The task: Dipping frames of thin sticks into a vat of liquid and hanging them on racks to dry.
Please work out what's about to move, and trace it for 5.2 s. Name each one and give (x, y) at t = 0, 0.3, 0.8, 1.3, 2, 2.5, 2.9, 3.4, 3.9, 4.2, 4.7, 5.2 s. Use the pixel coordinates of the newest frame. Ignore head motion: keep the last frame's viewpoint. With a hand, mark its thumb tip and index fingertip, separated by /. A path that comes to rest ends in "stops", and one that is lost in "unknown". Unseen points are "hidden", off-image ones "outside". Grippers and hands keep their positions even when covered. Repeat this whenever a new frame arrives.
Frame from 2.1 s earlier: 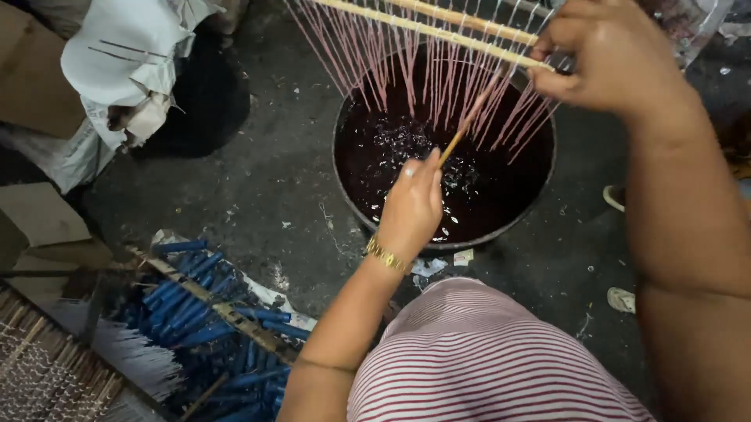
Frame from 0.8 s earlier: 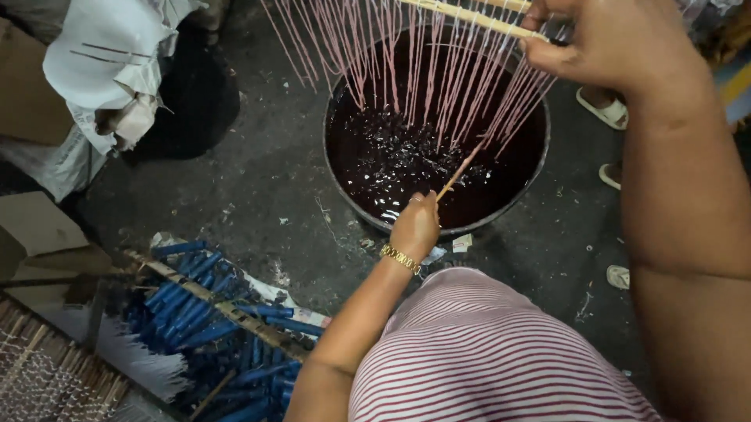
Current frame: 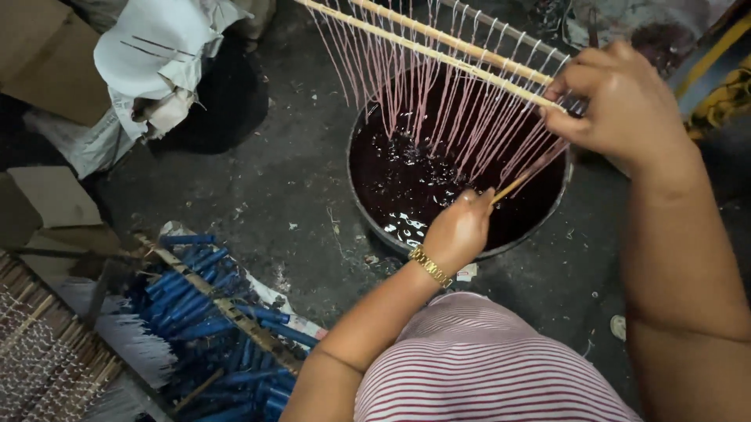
bunch of wooden rods with hanging pink wicks: (444, 64) (454, 67) (456, 61) (453, 88) (469, 91) (462, 108) (459, 116) (453, 139) (447, 154) (445, 155) (450, 145) (453, 138)
thin wooden stick with pink tip: (495, 198) (477, 217) (419, 264) (438, 206) (365, 247) (398, 211) (392, 247) (353, 231) (362, 199) (383, 207) (379, 238) (376, 232)
left hand: (486, 208)/(492, 189) (471, 224)/(471, 224) (428, 267)/(431, 266) (429, 221)/(432, 202) (363, 263)/(363, 246) (398, 223)/(395, 201) (391, 247)/(396, 258) (354, 237)/(351, 215) (367, 199)/(361, 184) (388, 210)/(383, 191) (373, 255)/(373, 233) (375, 240)/(372, 222)
right hand: (554, 115)/(557, 100) (556, 105)/(561, 86) (554, 98)/(565, 85) (551, 132)/(561, 120) (592, 142)/(599, 129) (583, 156)/(593, 142) (592, 164)/(598, 149) (574, 177)/(582, 169) (568, 193)/(579, 181) (568, 194)/(574, 185) (575, 185)/(584, 179) (583, 182)/(592, 175)

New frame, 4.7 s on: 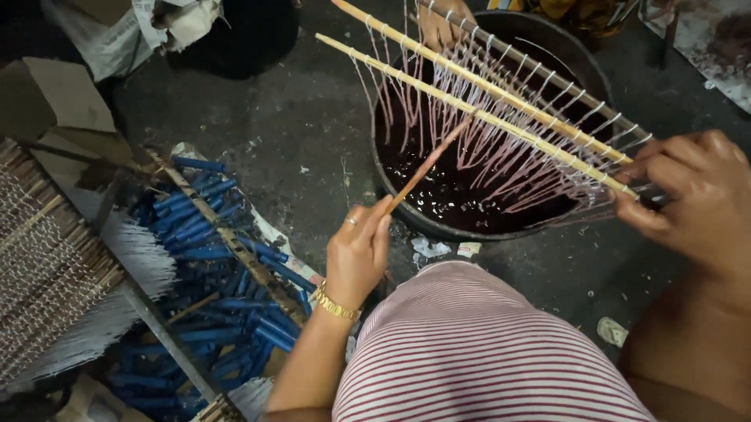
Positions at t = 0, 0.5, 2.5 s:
bunch of wooden rods with hanging pink wicks: (490, 115) (496, 107) (520, 88)
thin wooden stick with pink tip: (394, 203) (391, 195) (361, 151)
left hand: (384, 220)/(388, 197) (389, 204)/(389, 183) (366, 152)/(362, 136)
right hand: (619, 186)/(631, 181) (628, 183)/(642, 178) (662, 166)/(671, 153)

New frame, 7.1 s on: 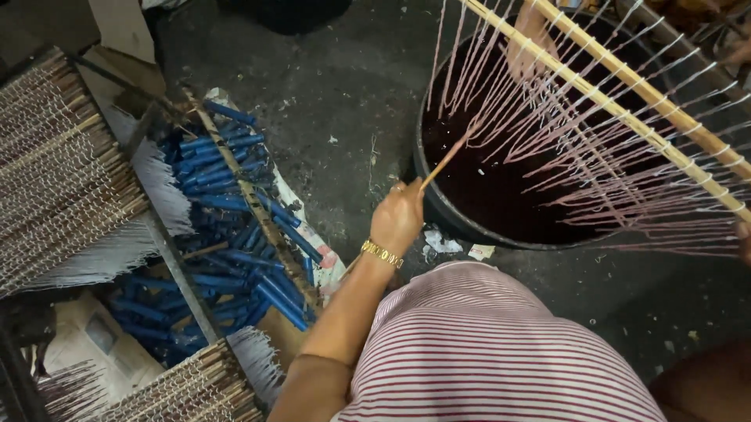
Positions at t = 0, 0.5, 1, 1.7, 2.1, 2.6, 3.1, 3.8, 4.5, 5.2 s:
bunch of wooden rods with hanging pink wicks: hidden hidden (579, 107) (572, 106) (576, 102) (566, 104) (585, 88) (587, 98) (544, 83) hidden
thin wooden stick with pink tip: (420, 188) (415, 192) (385, 239) (433, 213) (441, 212) (463, 192) (414, 216) (469, 169) (421, 197) (434, 276)
left hand: (420, 192)/(420, 180) (411, 203)/(415, 179) (396, 246)/(399, 245) (431, 216)/(432, 219) (434, 221)/(441, 198) (465, 198)/(467, 181) (415, 222)/(417, 203) (468, 172)/(470, 156) (414, 210)/(415, 189) (445, 272)/(436, 272)

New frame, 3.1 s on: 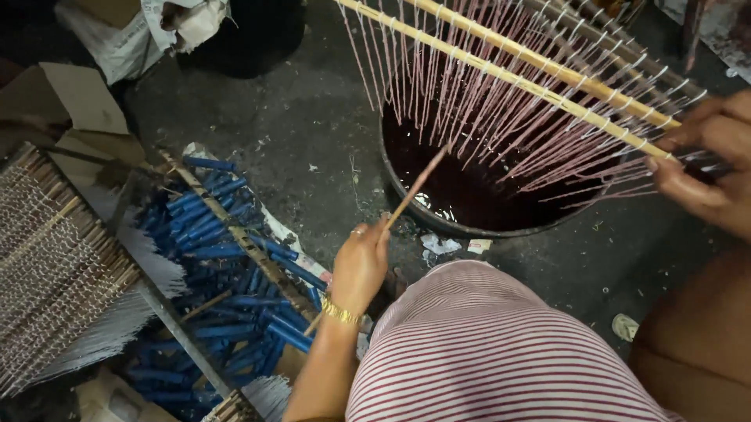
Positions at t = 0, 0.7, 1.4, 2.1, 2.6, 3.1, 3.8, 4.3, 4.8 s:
bunch of wooden rods with hanging pink wicks: (510, 76) (517, 84) (494, 73) hidden hidden (402, 287) outside outside outside
thin wooden stick with pink tip: (385, 229) (428, 173) (382, 210) (420, 282) (418, 338) outside outside outside outside
left hand: (386, 234)/(386, 216) (427, 176)/(426, 160) (378, 225)/(375, 204) (429, 276)/(423, 277) (424, 338)/(415, 327) outside outside outside outside
right hand: (654, 157)/(666, 142) (648, 160)/(663, 144) (632, 113)/(623, 102) unknown

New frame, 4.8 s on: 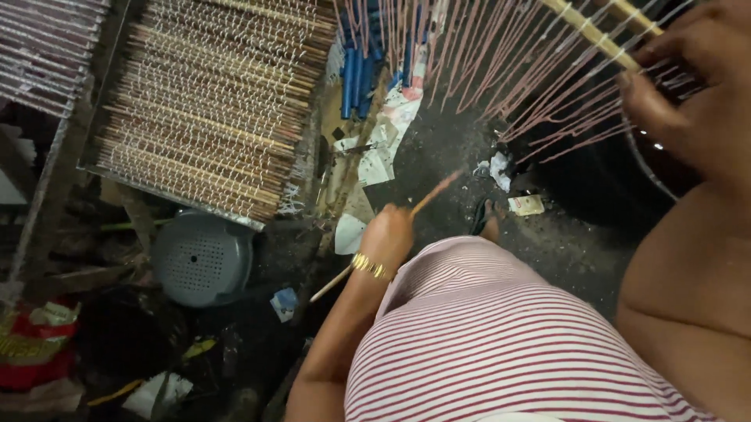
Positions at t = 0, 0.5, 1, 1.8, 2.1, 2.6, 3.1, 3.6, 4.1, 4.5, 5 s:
bunch of wooden rods with hanging pink wicks: (528, 26) (532, 33) (540, 44) (520, 33) (516, 37) (524, 40) (516, 40) (518, 37) (526, 39) (534, 38) (524, 33)
thin wooden stick with pink tip: (393, 231) (463, 175) (418, 230) (426, 212) (447, 210) (448, 200) (443, 205) (438, 193) (456, 186) (446, 201) (447, 177)
left hand: (410, 217)/(407, 224) (467, 183)/(466, 159) (436, 221)/(431, 227) (439, 207)/(438, 212) (451, 213)/(453, 197) (460, 195)/(457, 195) (442, 213)/(444, 193) (443, 192)/(440, 198) (459, 192)/(464, 172) (461, 196)/(459, 200) (451, 180)/(450, 160)
right hand: (623, 72)/(644, 59) (620, 83)/(645, 83) (632, 76)/(654, 78) (614, 71)/(634, 64) (605, 69)/(624, 66) (608, 66)/(622, 63) (603, 65)/(621, 63) (602, 57)/(625, 57) (611, 67)/(633, 59) (622, 66)/(651, 63) (620, 63)/(651, 63)

